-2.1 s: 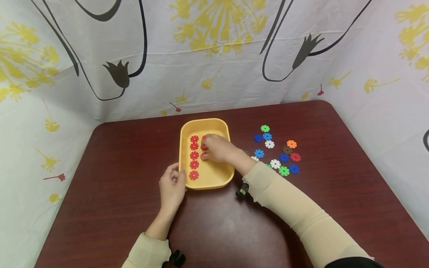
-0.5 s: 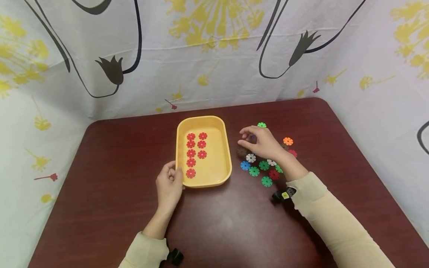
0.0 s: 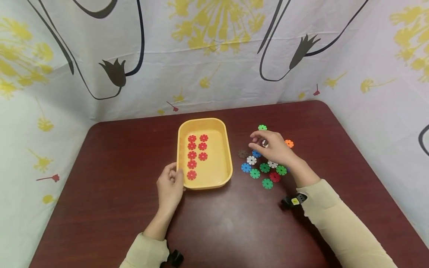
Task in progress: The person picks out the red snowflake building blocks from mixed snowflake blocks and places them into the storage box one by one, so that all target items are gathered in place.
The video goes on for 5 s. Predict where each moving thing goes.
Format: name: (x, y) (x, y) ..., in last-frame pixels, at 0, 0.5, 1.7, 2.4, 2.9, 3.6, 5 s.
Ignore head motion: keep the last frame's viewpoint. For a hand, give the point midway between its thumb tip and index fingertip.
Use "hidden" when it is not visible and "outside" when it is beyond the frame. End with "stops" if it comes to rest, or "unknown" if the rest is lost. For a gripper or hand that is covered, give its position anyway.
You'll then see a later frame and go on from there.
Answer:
red snowflake block: hidden hidden hidden (294, 156) (296, 154) (291, 145) (253, 141)
right hand: (254, 142) (269, 141) (294, 152) (297, 157) (298, 155) (292, 148) (254, 143)

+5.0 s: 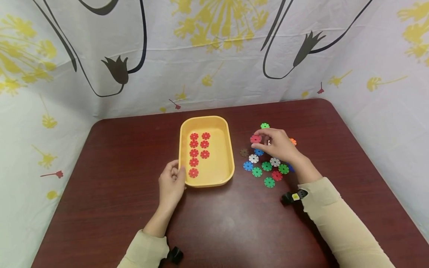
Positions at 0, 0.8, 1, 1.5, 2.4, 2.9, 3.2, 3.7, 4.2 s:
red snowflake block: (255, 139) (234, 143) (228, 144) (217, 147) (203, 157) stops
right hand: (257, 142) (234, 145) (229, 146) (218, 149) (206, 161) (207, 166) (207, 161) (209, 145) (228, 137)

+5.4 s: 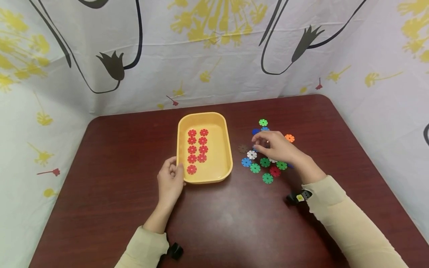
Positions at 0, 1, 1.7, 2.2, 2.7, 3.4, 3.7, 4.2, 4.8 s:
red snowflake block: (275, 172) (275, 172) (275, 171) (277, 166) (275, 162) (252, 149) (244, 148) (225, 151) (203, 158)
light green snowflake block: (282, 165) (282, 165) (282, 165) (286, 173) stops
right hand: (257, 146) (275, 168) (279, 173) (278, 168) (275, 166) (253, 152) (245, 152) (226, 154) (205, 162)

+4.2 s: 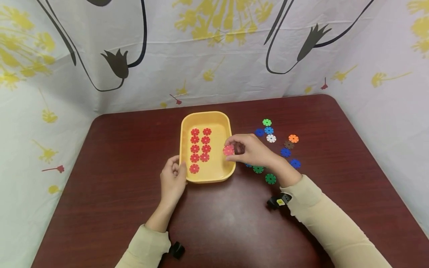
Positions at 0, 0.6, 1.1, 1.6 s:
red snowflake block: (229, 150) (206, 158) (203, 162) hidden
right hand: (229, 154) (208, 161) (206, 168) (203, 164)

